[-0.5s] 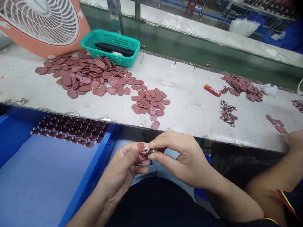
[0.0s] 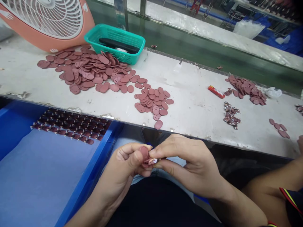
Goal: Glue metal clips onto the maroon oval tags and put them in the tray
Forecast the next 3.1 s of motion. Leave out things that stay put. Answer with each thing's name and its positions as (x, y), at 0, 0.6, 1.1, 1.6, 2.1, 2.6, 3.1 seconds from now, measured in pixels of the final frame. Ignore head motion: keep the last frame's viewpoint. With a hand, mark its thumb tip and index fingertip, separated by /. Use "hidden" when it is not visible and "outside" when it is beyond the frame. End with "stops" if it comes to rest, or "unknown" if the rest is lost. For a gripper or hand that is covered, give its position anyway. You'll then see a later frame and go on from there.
maroon oval tag: (144, 153) (139, 162) (139, 151) (134, 148) (127, 147) (125, 148) (122, 150)
metal clip: (152, 161) (150, 180) (146, 158) (140, 152) (133, 150) (129, 148) (125, 150)
left hand: (149, 147)/(151, 153) (140, 165)/(144, 158) (141, 145)/(146, 150) (135, 141)/(142, 147) (128, 141)/(136, 146) (120, 140)/(130, 143) (118, 143)/(127, 147)
right hand: (156, 162)/(149, 159) (155, 175)/(142, 172) (149, 160)/(142, 155) (141, 154)/(138, 149) (136, 153)/(131, 148) (133, 155)/(131, 138) (127, 155)/(120, 149)

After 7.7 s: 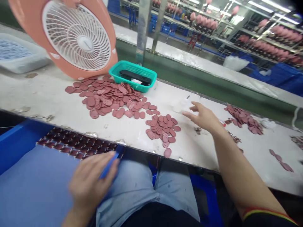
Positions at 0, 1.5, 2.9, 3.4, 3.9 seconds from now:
maroon oval tag: (168, 153) (149, 178) (144, 190) stops
translucent glue bottle: (181, 106) (172, 173) hidden (200, 208) (201, 205)
left hand: (118, 162)/(116, 155) (156, 196)/(153, 174) (148, 203)/(151, 182) (148, 200)/(149, 180) (147, 201)/(149, 180)
right hand: (183, 114)/(190, 105) (157, 186)/(158, 169) unknown

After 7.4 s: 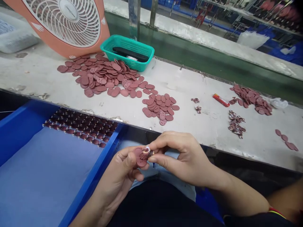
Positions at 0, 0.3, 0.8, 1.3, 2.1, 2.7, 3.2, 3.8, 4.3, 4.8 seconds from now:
maroon oval tag: (140, 157) (140, 157) (137, 158) (135, 161) (135, 167) (138, 158) (138, 158) (128, 137) (93, 146) (104, 148)
metal clip: (147, 151) (146, 155) (143, 157) (142, 169) (142, 179) (142, 164) (142, 163) (125, 149) (90, 148) (99, 149)
left hand: (139, 150)/(145, 153) (140, 149)/(145, 155) (137, 149)/(142, 156) (137, 158)/(142, 161) (136, 167)/(142, 163) (141, 153)/(146, 155) (139, 155)/(144, 156) (128, 152)/(123, 151) (96, 144)/(97, 145) (103, 148)/(106, 148)
right hand: (148, 159)/(146, 154) (148, 160)/(145, 156) (145, 161)/(142, 160) (145, 170)/(139, 169) (147, 179)/(138, 177) (147, 167)/(139, 161) (145, 168)/(141, 164) (131, 150)/(128, 144) (113, 167)/(109, 163) (129, 157)/(124, 155)

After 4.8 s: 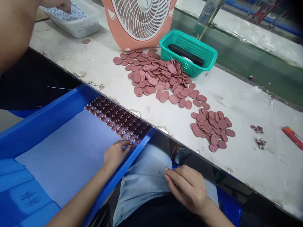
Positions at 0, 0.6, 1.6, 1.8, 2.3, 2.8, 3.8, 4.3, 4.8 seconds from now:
maroon oval tag: (213, 148) (213, 148) (209, 149) (207, 167) (184, 172) (197, 187) stops
translucent glue bottle: (233, 100) (233, 100) (257, 148) (243, 173) (261, 201) outside outside outside outside
left hand: (131, 145)/(131, 144) (132, 144)/(132, 145) (210, 148)/(214, 146) (219, 178)/(224, 168) (191, 181)/(190, 164) (214, 202)/(205, 177) (217, 204)/(207, 179) (219, 206)/(208, 179) (216, 204)/(206, 178)
right hand: (169, 174)/(165, 171) (187, 167)/(183, 164) (244, 149)/(239, 141) (224, 177)/(220, 163) (256, 212)/(252, 182) outside/(281, 218) unknown

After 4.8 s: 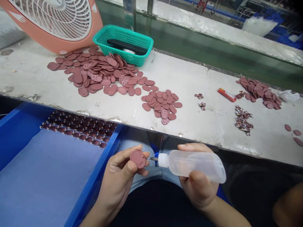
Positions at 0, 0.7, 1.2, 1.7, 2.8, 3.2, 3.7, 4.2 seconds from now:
maroon oval tag: (138, 159) hidden hidden (133, 146) (148, 163) (146, 164) (146, 167) (144, 165)
metal clip: (199, 96) (199, 96) (199, 96) (203, 94) (154, 163) (152, 167) (154, 175) (151, 172)
translucent glue bottle: (193, 165) (192, 94) (181, 75) stops
right hand: (187, 172)/(178, 149) (209, 91)/(187, 87) (185, 73)/(184, 69) (202, 94)/(200, 93) (157, 171)/(154, 171) (156, 172)/(153, 175) (159, 179)/(151, 179) (153, 176)/(148, 177)

